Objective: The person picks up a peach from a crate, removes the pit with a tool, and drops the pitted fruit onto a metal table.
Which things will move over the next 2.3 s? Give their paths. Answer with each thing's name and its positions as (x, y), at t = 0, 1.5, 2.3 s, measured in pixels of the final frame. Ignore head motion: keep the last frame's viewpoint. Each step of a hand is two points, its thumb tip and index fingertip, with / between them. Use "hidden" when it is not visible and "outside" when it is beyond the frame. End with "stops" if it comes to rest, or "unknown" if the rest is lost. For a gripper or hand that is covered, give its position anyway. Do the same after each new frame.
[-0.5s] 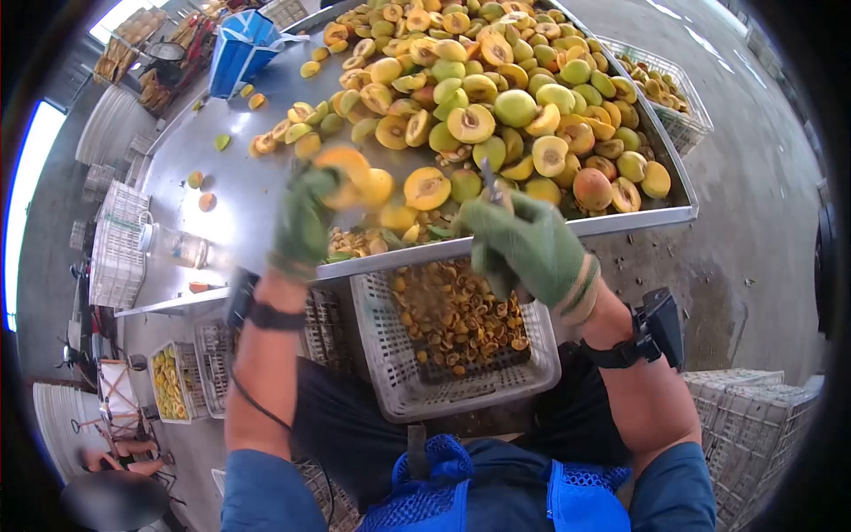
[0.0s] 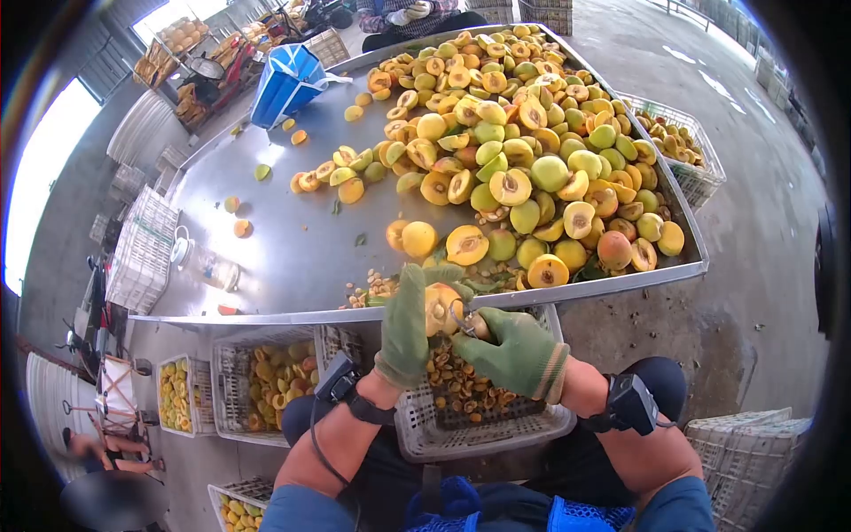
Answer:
yellow peach half: (441, 309) (464, 331) (468, 335)
left hand: (414, 279)/(453, 277) (460, 305)/(476, 306) (465, 304)/(477, 308)
right hand: (459, 341)/(467, 337) (468, 357)/(467, 342) (458, 361)/(460, 348)

